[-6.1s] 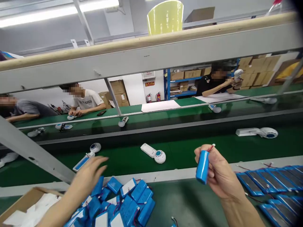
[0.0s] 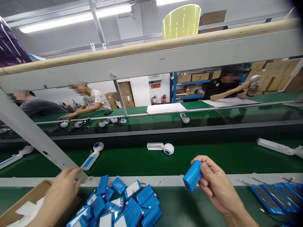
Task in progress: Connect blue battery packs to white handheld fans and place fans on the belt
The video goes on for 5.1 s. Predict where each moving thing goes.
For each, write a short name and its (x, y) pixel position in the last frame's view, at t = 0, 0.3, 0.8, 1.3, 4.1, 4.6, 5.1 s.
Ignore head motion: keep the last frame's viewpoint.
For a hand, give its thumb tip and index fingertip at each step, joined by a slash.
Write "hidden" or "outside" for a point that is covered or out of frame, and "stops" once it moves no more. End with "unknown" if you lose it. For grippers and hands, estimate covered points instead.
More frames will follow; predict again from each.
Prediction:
white handheld fan: (161, 148) (158, 147) (176, 154) (186, 161) hidden (107, 151) (107, 151)
blue battery pack: (193, 175) (183, 172) (177, 166) (183, 178) hidden (102, 156) (102, 156)
blue battery pack: hidden hidden hidden hidden hidden (190, 173) (212, 173)
right hand: (200, 161)/(195, 162) (193, 162)/(188, 162) (184, 165)/(182, 163) (184, 167)/(179, 165) unknown

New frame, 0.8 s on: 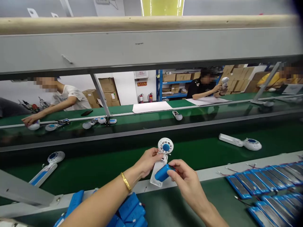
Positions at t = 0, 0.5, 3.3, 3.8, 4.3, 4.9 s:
white handheld fan: (161, 160) (173, 174) hidden (71, 169) stops
white handheld fan: (240, 141) (240, 141) (240, 141) (240, 141) (240, 141) (168, 157)
blue battery pack: (163, 173) (169, 185) hidden (62, 178) stops
blue battery pack: hidden hidden hidden (176, 181) (198, 176) (195, 174)
left hand: (165, 154)/(164, 153) (172, 159)/(169, 156) unknown

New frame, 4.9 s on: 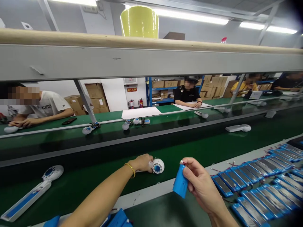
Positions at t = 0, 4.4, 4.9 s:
white handheld fan: (155, 166) (26, 217) (26, 217)
blue battery pack: (181, 181) outside outside
blue battery pack: hidden (152, 224) (167, 185)
left hand: (153, 175)/(154, 165) (147, 196)/(147, 206) unknown
right hand: (183, 166)/(181, 165) (158, 213)/(152, 193) (175, 176)/(167, 164)

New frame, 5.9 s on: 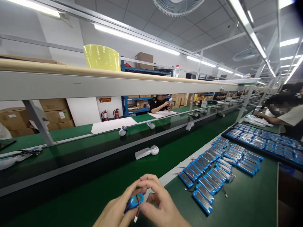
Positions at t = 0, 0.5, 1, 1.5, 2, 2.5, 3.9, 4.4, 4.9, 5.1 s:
white handheld fan: (147, 152) (147, 152) (137, 152) (130, 177) (124, 179) (105, 184) (71, 187) stops
blue battery pack: (134, 202) (155, 188) (153, 189) (136, 194) (131, 189) (109, 190) hidden hidden outside outside
left hand: (136, 204)/(142, 179) (147, 176)/(146, 159) (139, 161)/(137, 156) (136, 176)/(142, 167) (130, 176)/(136, 174) (108, 181)/(106, 178) unknown
right hand: (140, 203)/(137, 187) (160, 188)/(158, 186) (159, 183)/(157, 182) (141, 186)/(137, 184) (134, 188)/(134, 176) outside unknown

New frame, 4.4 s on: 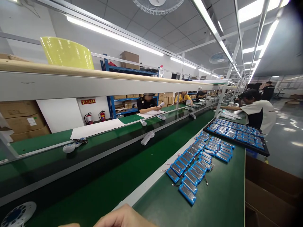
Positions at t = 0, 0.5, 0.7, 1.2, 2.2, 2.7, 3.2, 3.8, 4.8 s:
white handheld fan: (148, 138) (148, 138) (148, 138) (148, 138) (148, 138) (148, 138) (107, 155) (88, 202) (53, 217)
blue battery pack: hidden outside outside outside outside (103, 215) (112, 188) (84, 226) outside

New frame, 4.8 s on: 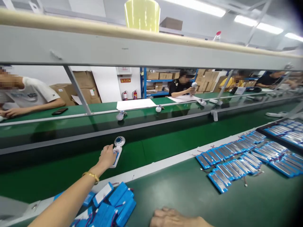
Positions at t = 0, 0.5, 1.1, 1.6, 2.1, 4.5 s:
white handheld fan: (117, 151) (106, 155) (106, 155) (106, 155) (106, 155) hidden
blue battery pack: (115, 158) (103, 161) (103, 161) (103, 161) (103, 161) hidden
blue battery pack: hidden (140, 173) (144, 175) (146, 185) (145, 184) (172, 170)
white adhesive backing strip: hidden hidden (141, 176) (143, 187) (142, 186) hidden
right hand: outside (143, 179)/(142, 163) (151, 160)/(148, 153) (149, 170)/(144, 166) (147, 168)/(140, 162) (177, 160)/(175, 169)

